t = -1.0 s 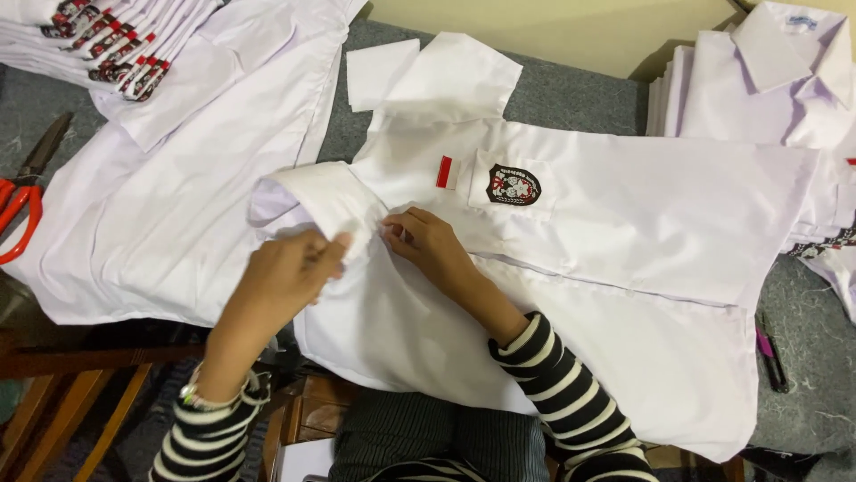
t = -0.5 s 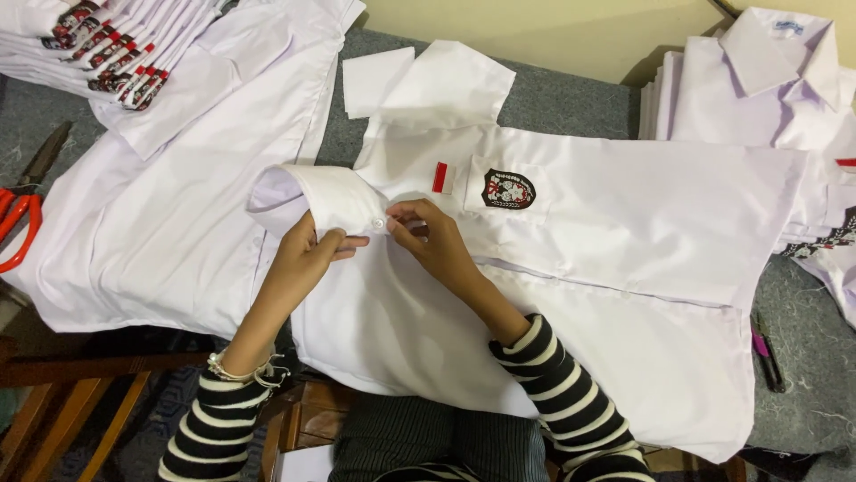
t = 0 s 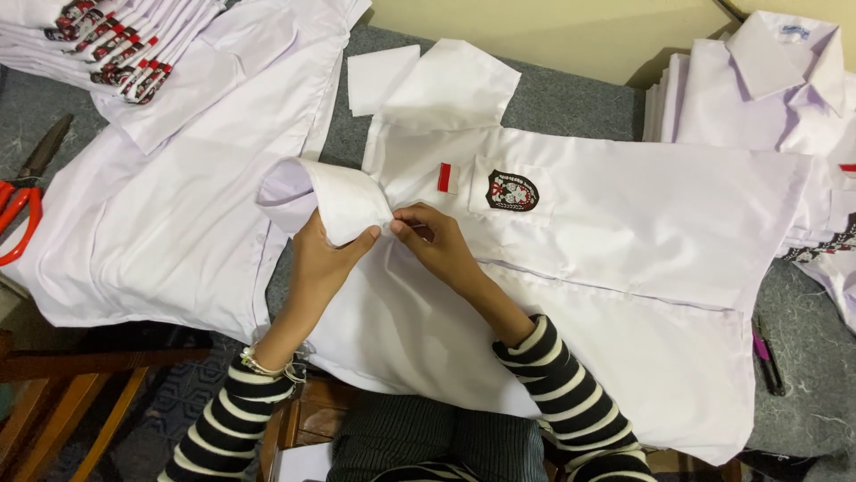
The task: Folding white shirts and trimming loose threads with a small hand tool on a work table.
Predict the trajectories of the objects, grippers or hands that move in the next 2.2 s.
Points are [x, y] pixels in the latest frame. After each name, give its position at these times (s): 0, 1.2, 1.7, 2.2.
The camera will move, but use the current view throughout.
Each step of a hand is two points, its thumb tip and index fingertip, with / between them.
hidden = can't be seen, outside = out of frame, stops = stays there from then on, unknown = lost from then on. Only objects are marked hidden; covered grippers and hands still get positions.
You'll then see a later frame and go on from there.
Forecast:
left hand: [379, 224]/[350, 210] [377, 225]/[331, 199] [366, 225]/[339, 206] [361, 219]/[349, 217]
right hand: [391, 224]/[390, 218] [385, 227]/[394, 216] [392, 230]/[398, 214] [393, 243]/[386, 232]

